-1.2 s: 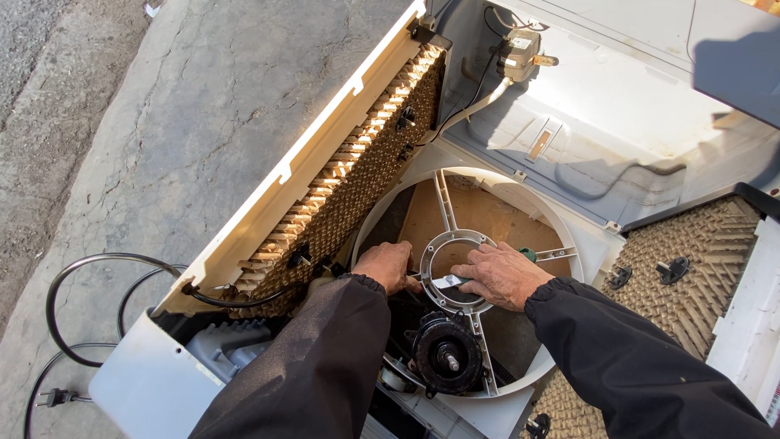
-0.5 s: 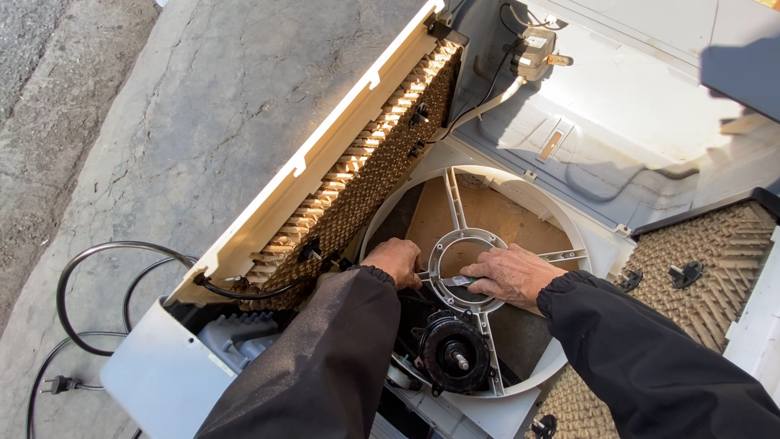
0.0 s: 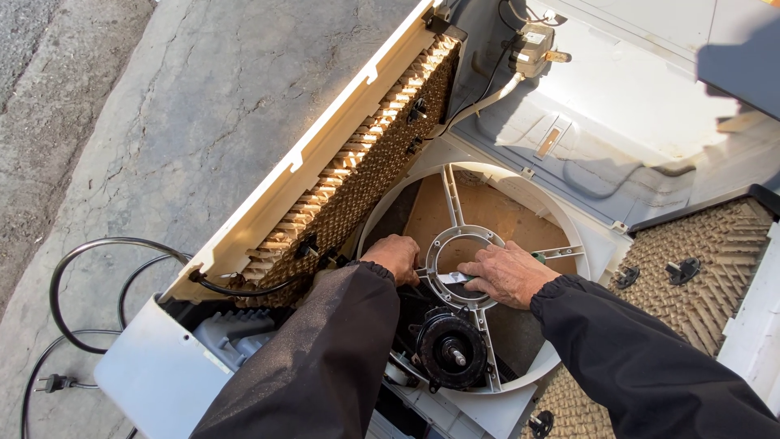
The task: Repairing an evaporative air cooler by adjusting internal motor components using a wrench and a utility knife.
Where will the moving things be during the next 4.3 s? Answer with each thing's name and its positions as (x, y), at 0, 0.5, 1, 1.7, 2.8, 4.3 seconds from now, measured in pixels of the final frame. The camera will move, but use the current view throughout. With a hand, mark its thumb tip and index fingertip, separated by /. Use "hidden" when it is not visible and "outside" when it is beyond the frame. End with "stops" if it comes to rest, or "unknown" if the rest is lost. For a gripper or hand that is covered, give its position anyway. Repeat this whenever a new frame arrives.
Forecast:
left hand: (415, 279)/(416, 272) (417, 280)/(415, 272) (415, 276)/(418, 271) (217, 348)/(177, 301) (248, 342)/(203, 303) (261, 341)/(222, 299)
right hand: (464, 287)/(462, 274) (469, 283)/(462, 266) (462, 275)/(462, 270) (468, 277)/(480, 280) (463, 279)/(480, 281) (485, 266)/(477, 269)

